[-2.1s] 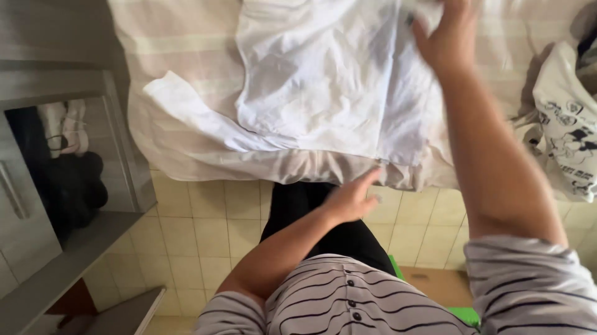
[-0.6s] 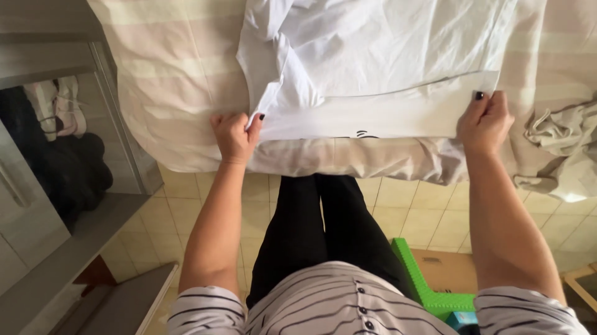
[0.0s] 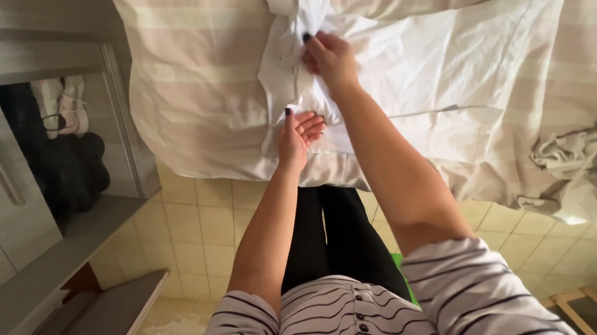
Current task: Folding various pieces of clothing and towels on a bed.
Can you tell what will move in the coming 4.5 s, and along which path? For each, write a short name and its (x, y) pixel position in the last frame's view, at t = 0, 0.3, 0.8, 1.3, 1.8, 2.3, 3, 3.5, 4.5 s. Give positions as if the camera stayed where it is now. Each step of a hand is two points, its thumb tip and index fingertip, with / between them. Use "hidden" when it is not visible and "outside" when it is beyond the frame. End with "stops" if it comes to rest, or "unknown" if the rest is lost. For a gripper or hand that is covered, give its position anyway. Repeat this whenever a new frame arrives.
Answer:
white long-sleeved shirt with cherry print: (396, 84) (375, 85) (396, 74) (396, 79) (388, 77) (386, 76) (387, 79) (386, 77) (399, 75)
left hand: (285, 109)/(312, 112) (277, 98)/(311, 107) (288, 117)/(300, 114) (288, 113)/(300, 110) (285, 110)/(290, 113) (284, 122)/(287, 123) (283, 129)/(292, 119) (273, 127)/(277, 130) (290, 46)/(266, 30)

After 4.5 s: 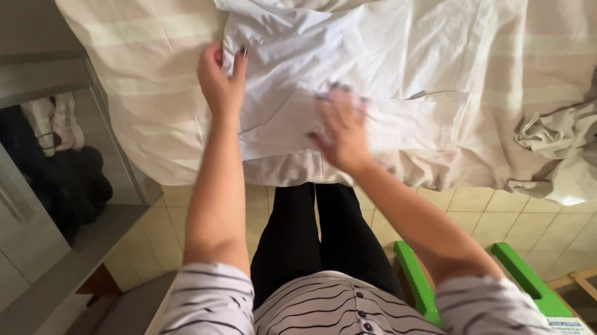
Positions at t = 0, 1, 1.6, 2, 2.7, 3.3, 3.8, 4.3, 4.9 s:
white long-sleeved shirt with cherry print: (354, 79) (350, 69) (342, 79) (337, 74) (341, 77) (349, 89) (339, 100) (354, 96) (343, 94)
left hand: (243, 62)/(217, 50) (290, 12)/outside (228, 29)/(218, 37) (223, 27)/(202, 10) (238, 11)/outside (248, 128)/(255, 111) (227, 53)/(217, 66) (239, 58)/(238, 51) (290, 105)/(287, 91)
right hand: (313, 133)/(320, 100) (285, 110)/(297, 68) unknown

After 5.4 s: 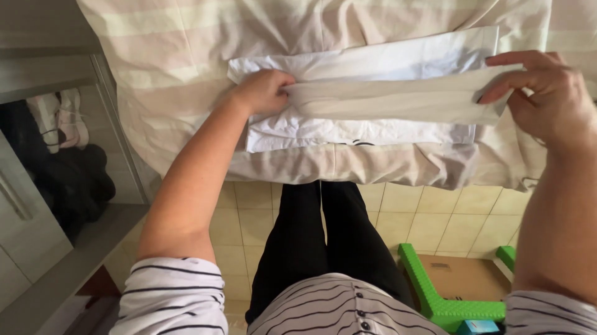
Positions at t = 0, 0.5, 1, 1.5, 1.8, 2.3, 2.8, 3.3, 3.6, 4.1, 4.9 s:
left hand: (282, 98)/(288, 96) (280, 88)/(278, 91) (281, 81)/(280, 86) (281, 79)/(283, 83) (281, 79)/(283, 82) (279, 80)/(267, 82) (301, 92)/(290, 97) (334, 127)/(336, 124) (320, 105)/(317, 88) (320, 116)/(312, 85) (325, 128)/(304, 77)
right hand: (519, 93)/(492, 99) (312, 122)/(305, 131) (322, 134)/(315, 132) (307, 130)/(310, 120) (296, 128)/(295, 126) (312, 131)/(314, 137) (410, 109)/(414, 109) (464, 84)/(469, 73) (457, 75)/(459, 70) (450, 77)/(451, 70) (479, 81)/(484, 34)

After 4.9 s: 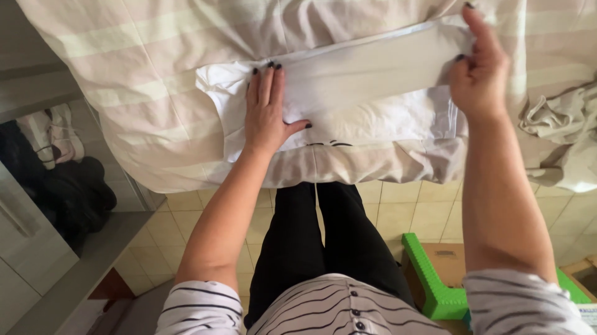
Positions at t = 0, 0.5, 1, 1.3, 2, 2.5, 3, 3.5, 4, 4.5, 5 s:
white long-sleeved shirt with cherry print: (336, 93) (333, 92) (323, 89) (326, 94) (328, 87) (314, 83) (323, 81) (240, 91) (227, 96) (261, 89) (282, 81)
left hand: (310, 124)/(280, 73) (316, 129)/(286, 75) (210, 64)/(172, 42) (320, 92)/(292, 53) (364, 89)/(342, 50) (378, 74)/(361, 34) (366, 80)/(343, 43) (283, 105)/(290, 87) (297, 157)/(305, 148) (242, 76)/(200, 55) (310, 32)/(315, 19)
right hand: (464, 65)/(465, 13) (450, 61)/(456, 23) (381, 69)/(429, 38) (337, 81)/(360, 44) (445, 77)/(453, 86) (423, 90)/(428, 78) (426, 57)/(427, 45) (226, 89)/(232, 73) (238, 106)/(224, 88) (288, 94)/(303, 56) (334, 118)/(335, 112)

